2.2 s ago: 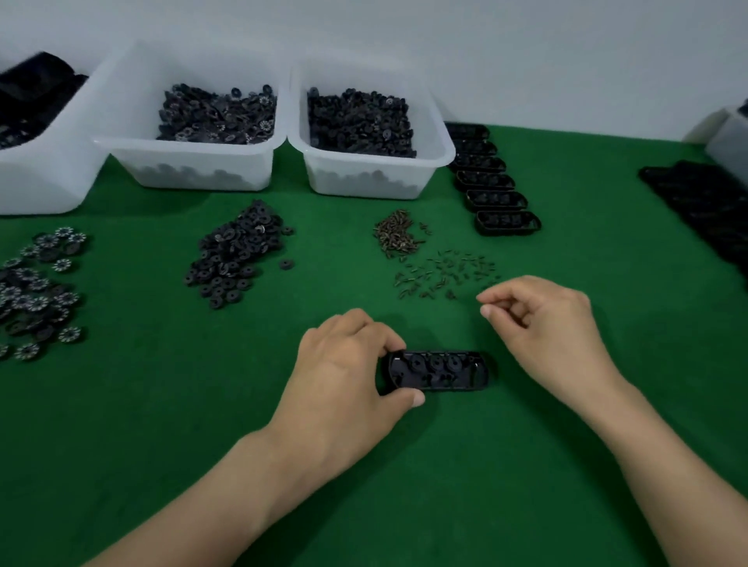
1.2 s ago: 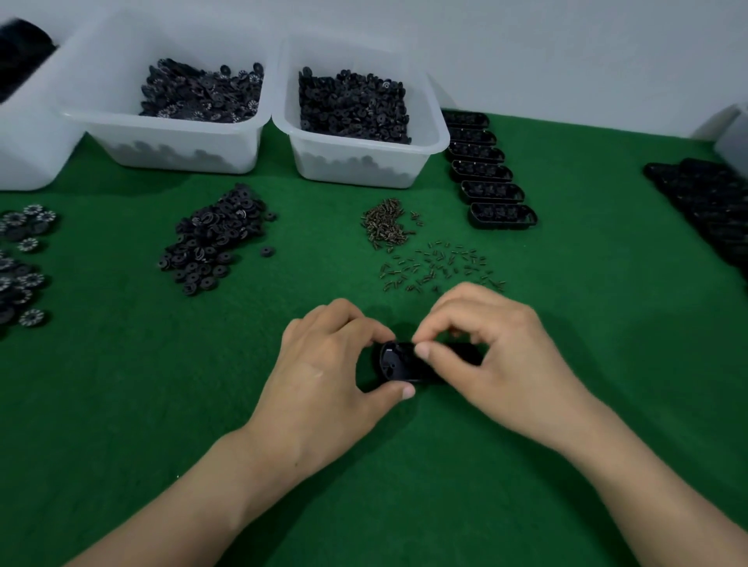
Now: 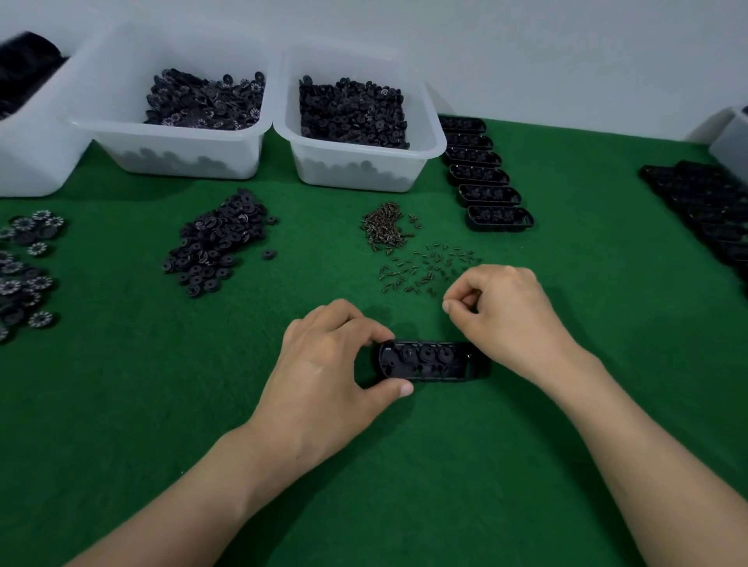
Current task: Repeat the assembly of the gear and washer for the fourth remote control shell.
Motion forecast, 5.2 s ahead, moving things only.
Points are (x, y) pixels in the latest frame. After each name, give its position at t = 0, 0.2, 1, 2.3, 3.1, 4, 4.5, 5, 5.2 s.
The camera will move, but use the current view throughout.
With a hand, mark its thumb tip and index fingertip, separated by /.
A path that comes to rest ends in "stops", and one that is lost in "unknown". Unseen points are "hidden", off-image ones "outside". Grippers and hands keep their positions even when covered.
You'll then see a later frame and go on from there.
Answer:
tiny metal pin: (445, 303) (455, 313) (421, 352) (422, 351) hidden hidden hidden hidden hidden
tiny metal pin: hidden hidden hidden hidden (430, 292) (441, 348) (439, 350) (441, 351) hidden
right hand: (445, 298)/(444, 308) (457, 308)/(451, 314) (423, 355)/(419, 354) (425, 352)/(419, 352) (430, 289)/(426, 298) (443, 351)/(439, 348) (441, 350)/(435, 347) (483, 348)/(443, 347) (511, 327)/(479, 328)

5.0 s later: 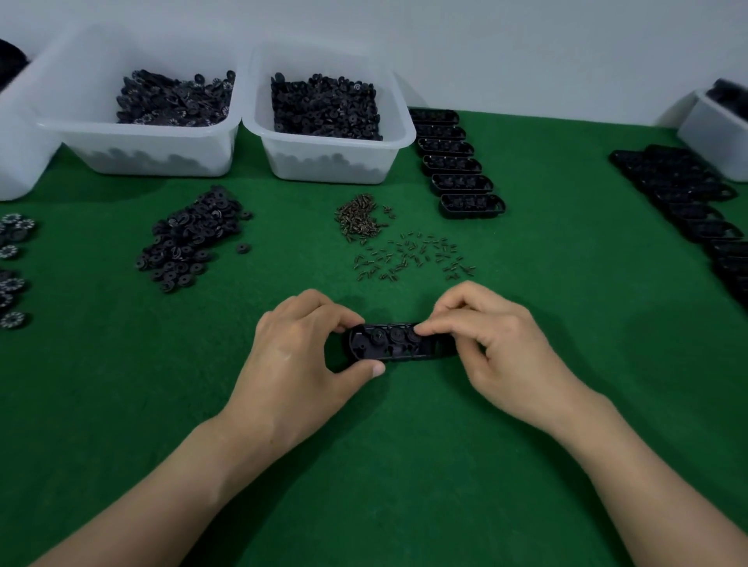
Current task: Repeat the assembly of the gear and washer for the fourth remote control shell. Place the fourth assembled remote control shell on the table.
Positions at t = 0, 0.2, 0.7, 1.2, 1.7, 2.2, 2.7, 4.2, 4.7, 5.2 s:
black oblong remote control shell: (400, 341) (397, 342) (394, 339) (495, 225) (499, 137) (490, 124) (483, 121) stops
left hand: (386, 362)/(368, 328) (388, 364)/(369, 327) (373, 358)/(365, 299) (461, 220)/(478, 204) (482, 60)/(474, 112) (466, 33)/(472, 99) (427, 113)/(456, 121) outside outside outside
right hand: (455, 329)/(415, 329) (481, 307)/(449, 308) (432, 359)/(431, 354) (528, 242)/(529, 238) (519, 142)/(516, 141) (512, 131)/(509, 123) (430, 172)/(434, 186) outside (18, 331)/(0, 330) outside

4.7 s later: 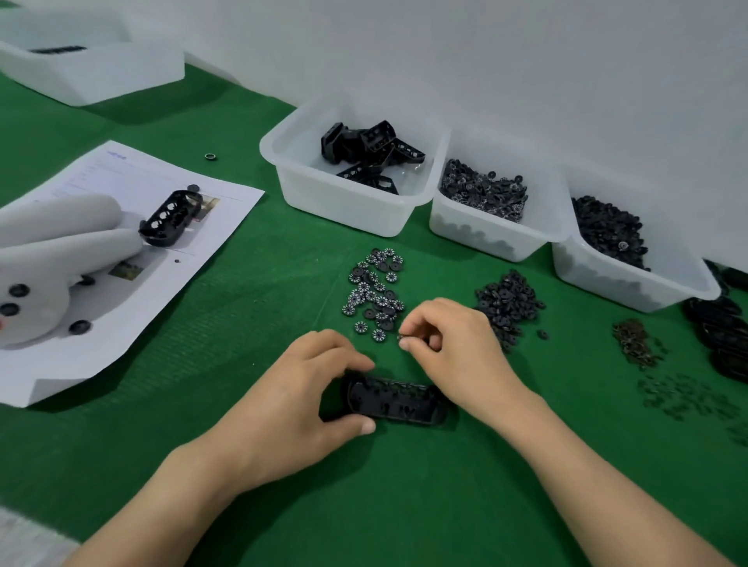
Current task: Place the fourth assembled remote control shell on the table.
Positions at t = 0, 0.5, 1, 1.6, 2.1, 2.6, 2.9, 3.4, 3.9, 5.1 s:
small black gear with white markings: (401, 338) (393, 362) (370, 381) (378, 389) stops
small black gear with white markings: (379, 334) (379, 334) (379, 334) (381, 337) (399, 353) (396, 390) stops
small black gear with white markings: (361, 327) (361, 327) (361, 327) (361, 327) (361, 327) (361, 327) (361, 327) (369, 342) (370, 352) (415, 401)
right hand: (399, 341)/(398, 339) (392, 365)/(390, 360) (382, 392)/(370, 383) (379, 339)/(370, 335) (395, 361)/(396, 359) (401, 393)/(390, 388) (390, 365)/(376, 356) (376, 348)/(369, 335) (369, 353)/(357, 340) (415, 405)/(402, 391)

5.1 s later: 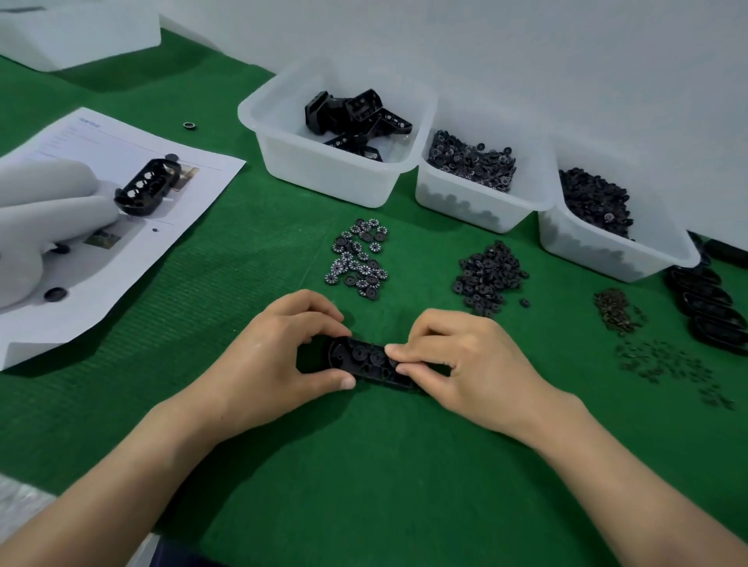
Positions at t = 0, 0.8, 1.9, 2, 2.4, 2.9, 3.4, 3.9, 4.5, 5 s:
black oblong remote control shell: (375, 364) (445, 371) (499, 382) stops
small black gear with white markings: (394, 362) (522, 381) stops
small dark round washer: hidden hidden (495, 329) (498, 333) (486, 365) stops
small dark round washer: hidden hidden (480, 316) (480, 316) (480, 316) (475, 316) (501, 373) (494, 373) (683, 455) (683, 455)
left hand: (362, 382)/(360, 338) (440, 386)/(433, 340) (495, 400)/(481, 354) (496, 401)/(483, 354) (492, 400)/(481, 356) (494, 398)/(483, 349) (491, 399)/(480, 352) (492, 397)/(480, 356) (492, 397)/(481, 352) (493, 397)/(481, 349)
right hand: (395, 368)/(383, 355) (515, 353)/(508, 347) (488, 334)/(489, 327) (495, 341)/(495, 334) (486, 371)/(480, 360) (466, 318)/(474, 319) (507, 380)/(502, 368) (507, 377)/(494, 364) (501, 334)/(490, 322) (482, 333)/(479, 324)

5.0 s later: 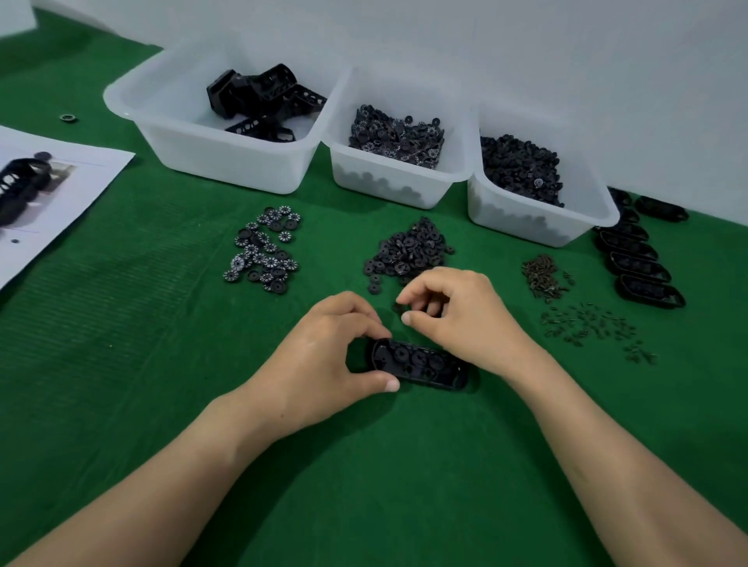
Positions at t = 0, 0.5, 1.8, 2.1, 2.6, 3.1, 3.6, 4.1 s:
black oblong remote control shell: (420, 364) (418, 362) (578, 414) (590, 422) stops
small dark round washer: (401, 309) (440, 345) (614, 424) stops
tiny metal pin: hidden hidden hidden hidden (598, 360) (593, 353) (588, 408) (579, 413)
left hand: (406, 383)/(397, 333) (404, 382)/(397, 338) (579, 428)/(568, 379) (599, 448)/(579, 398) (567, 327)/(580, 313) (566, 363)/(564, 340) (622, 478)/(578, 393) (580, 444)/(565, 396)
right hand: (402, 316)/(398, 306) (441, 351)/(437, 346) (617, 392)/(614, 384) (614, 349)/(604, 337) (616, 374)/(600, 362) (594, 354)/(586, 352) (584, 414)/(587, 413) (581, 416)/(580, 415)

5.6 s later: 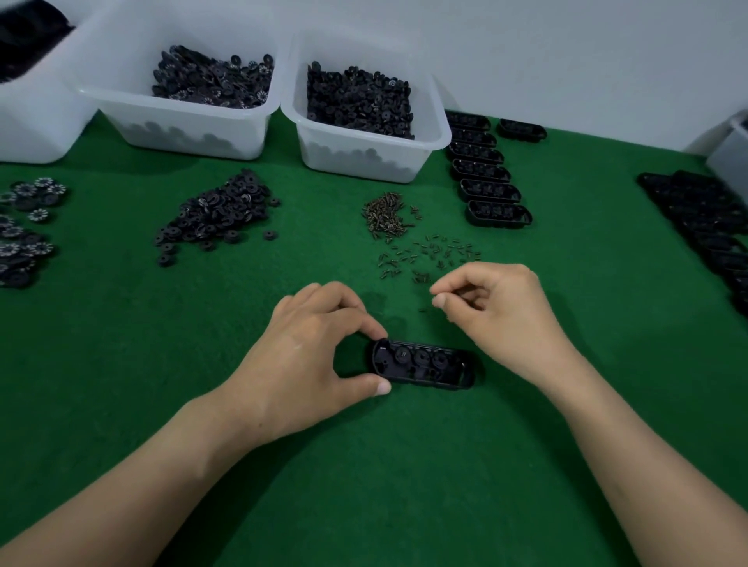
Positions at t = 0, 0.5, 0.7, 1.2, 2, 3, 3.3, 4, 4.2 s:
black oblong remote control shell: (423, 364) (423, 363) (423, 363) (423, 363) (420, 361) (421, 362) (423, 362) (480, 302) (536, 214)
tiny metal pin: (432, 296) (419, 355) (419, 353) (423, 357) hidden hidden hidden hidden hidden
left hand: (395, 387)/(391, 339) (395, 387)/(387, 341) (406, 381)/(390, 340) (401, 380)/(389, 338) (403, 379)/(390, 339) (403, 377)/(388, 337) (404, 380)/(391, 339) (462, 311)/(464, 272) (498, 201)/(506, 191)
right hand: (432, 296)/(426, 296) (422, 360)/(415, 357) (422, 355)/(415, 354) (429, 339)/(421, 338) (440, 359)/(436, 358) (464, 348)/(452, 342) (476, 353)/(444, 348) (514, 326)/(517, 320) (563, 237)/(566, 235)

